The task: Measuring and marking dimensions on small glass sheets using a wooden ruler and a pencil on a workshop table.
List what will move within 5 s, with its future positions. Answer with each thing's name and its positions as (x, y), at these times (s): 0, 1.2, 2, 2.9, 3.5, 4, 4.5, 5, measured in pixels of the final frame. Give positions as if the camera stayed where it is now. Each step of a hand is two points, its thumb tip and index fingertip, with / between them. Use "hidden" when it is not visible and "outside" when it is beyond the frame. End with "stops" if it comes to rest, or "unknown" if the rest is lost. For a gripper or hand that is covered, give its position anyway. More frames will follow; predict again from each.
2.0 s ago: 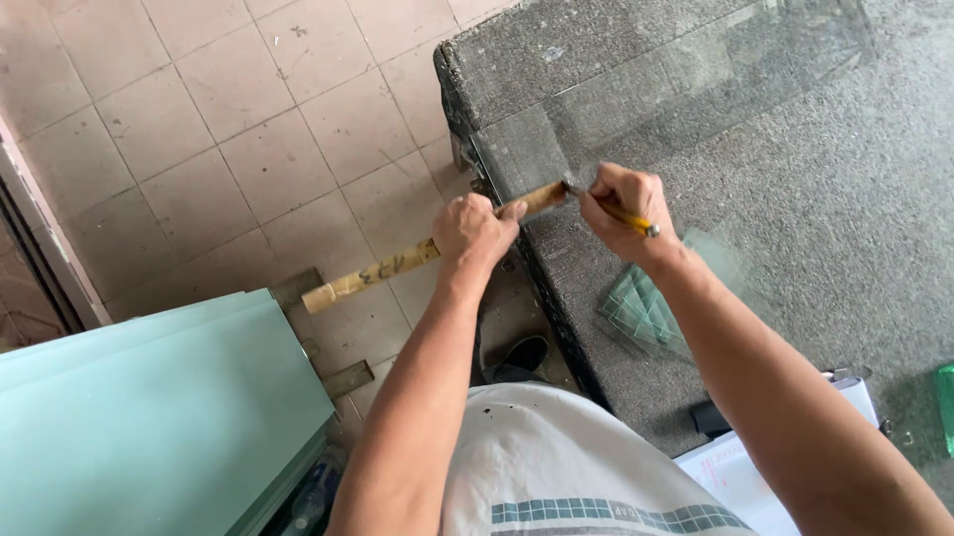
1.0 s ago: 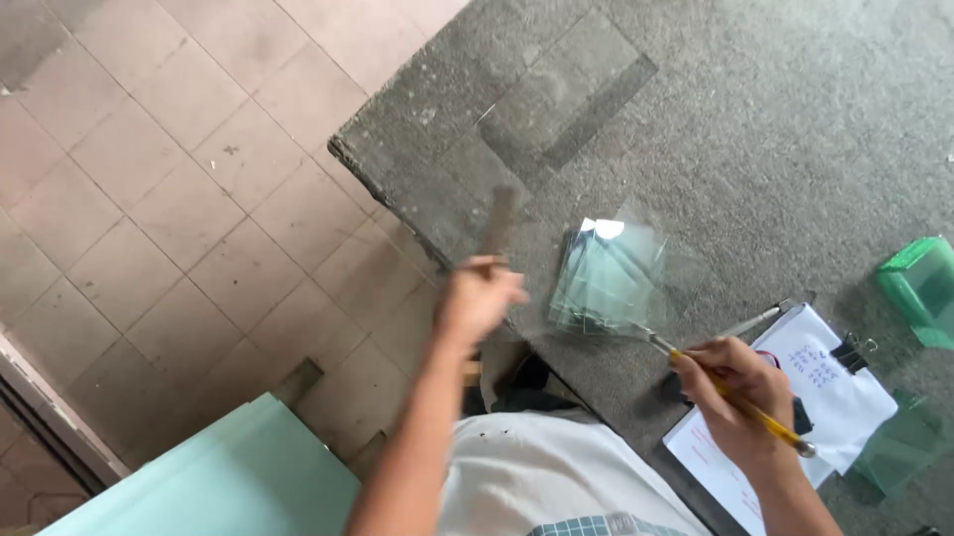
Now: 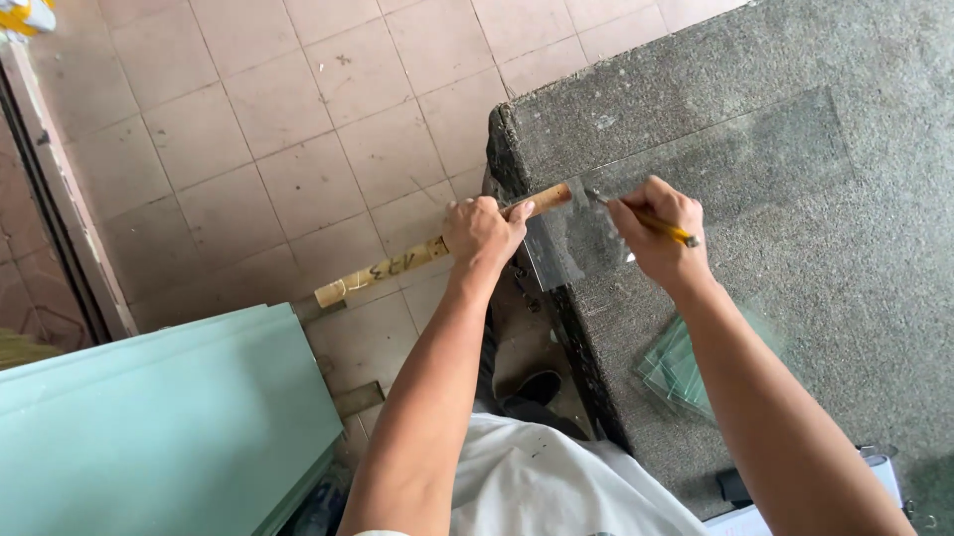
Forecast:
wooden ruler: (444, 244) (472, 308) (430, 335) (544, 375) (621, 379) (443, 268) (452, 232) (454, 230)
yellow pencil-style glass cutter: (644, 217) (650, 296) (636, 282) (705, 391) (806, 416) (834, 351) (654, 202) (635, 194)
clear glass strip: (683, 189) (683, 189) (659, 214) (671, 192) stops
left hand: (524, 211)/(496, 225) (560, 276)/(525, 292) (476, 283)/(473, 286) (616, 361)/(589, 344) (696, 376)/(653, 351) (517, 215)/(490, 238) (529, 200)/(504, 211) (532, 199)/(505, 211)
right hand: (620, 209)/(626, 214) (621, 279)/(630, 285) (638, 285)/(631, 250) (684, 396)/(694, 398) (759, 403)/(755, 414) (833, 314)/(787, 330) (620, 188)/(623, 188) (611, 184)/(615, 185)

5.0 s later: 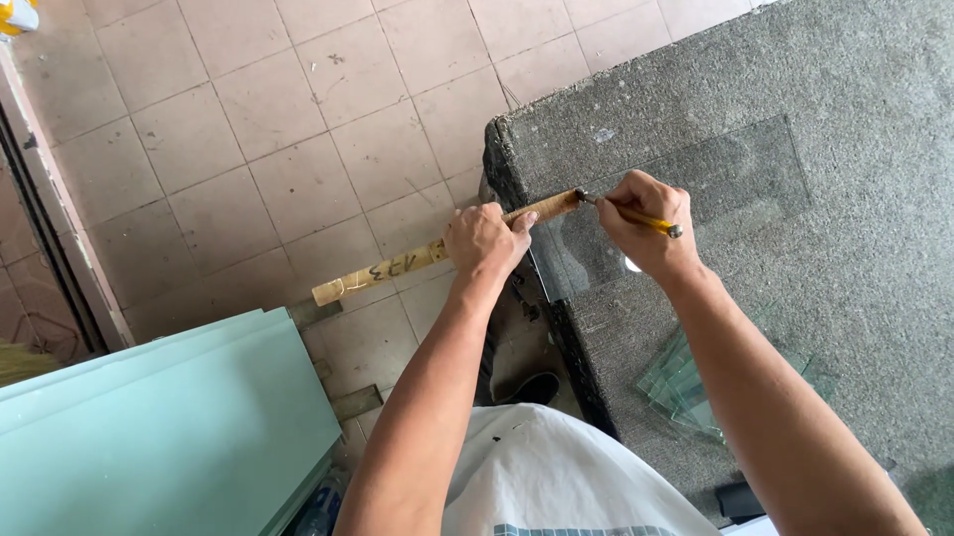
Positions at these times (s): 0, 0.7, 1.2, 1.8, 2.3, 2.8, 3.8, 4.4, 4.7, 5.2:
wooden ruler: (447, 247) (452, 265) (484, 336) (466, 314) (461, 323) (540, 342) (449, 240) (450, 240) (453, 250) (472, 314)
yellow pencil-style glass cutter: (632, 214) (635, 239) (666, 331) (652, 273) (666, 274) (785, 400) (643, 214) (628, 221) (633, 226) (653, 306)
clear glass strip: (666, 208) (666, 208) (666, 208) (634, 218) (649, 222) (637, 223) stops
left hand: (527, 217)/(500, 228) (536, 236)/(513, 245) (573, 313)/(539, 319) (505, 254)/(496, 264) (489, 273)/(475, 280) (604, 302)/(570, 311) (530, 219)/(506, 224) (532, 216)/(509, 225) (533, 224)/(510, 236) (557, 291)/(532, 300)
right hand: (608, 203)/(612, 205) (615, 229)/(621, 230) (640, 316)/(650, 315) (656, 268)/(655, 216) (648, 275)/(640, 235) (726, 386)/(726, 394) (618, 203)/(618, 202) (608, 208)/(615, 212) (611, 216)/(621, 220) (630, 292)/(639, 296)

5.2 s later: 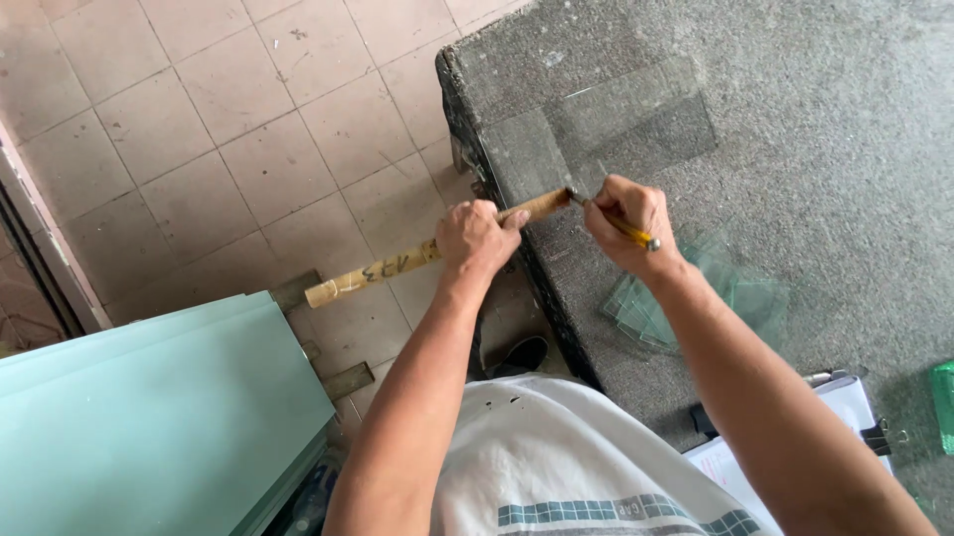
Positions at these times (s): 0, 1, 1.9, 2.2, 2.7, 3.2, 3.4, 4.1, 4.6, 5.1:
wooden ruler: (438, 247) (468, 221) (410, 194) (413, 180) (408, 177) (410, 175) (410, 178) (448, 276) (452, 260) (490, 235)
yellow pencil-style glass cutter: (616, 220) (593, 202) (672, 122) (653, 123) (597, 112) (586, 134) (587, 133) (624, 240) (604, 226) (676, 152)
clear glass strip: (599, 137) (599, 137) (574, 161) (572, 162) (573, 157) (573, 157) (573, 157) (573, 157) (555, 176) (562, 166)
left hand: (521, 216)/(498, 230) (510, 211)/(499, 202) (482, 155)/(461, 171) (485, 145)/(465, 160) (489, 145)/(470, 159) (489, 145)/(471, 159) (489, 144)/(474, 160) (534, 239)/(493, 247) (476, 196)/(469, 207) (533, 173)/(508, 197)
right hand: (592, 208)/(602, 212) (563, 211)/(564, 212) (639, 155)/(670, 139) (630, 148)/(661, 140) (567, 97)/(566, 109) (563, 122)/(570, 125) (568, 122)/(572, 125) (600, 231)/(606, 231) (587, 219)/(580, 168) (648, 170)/(641, 184)

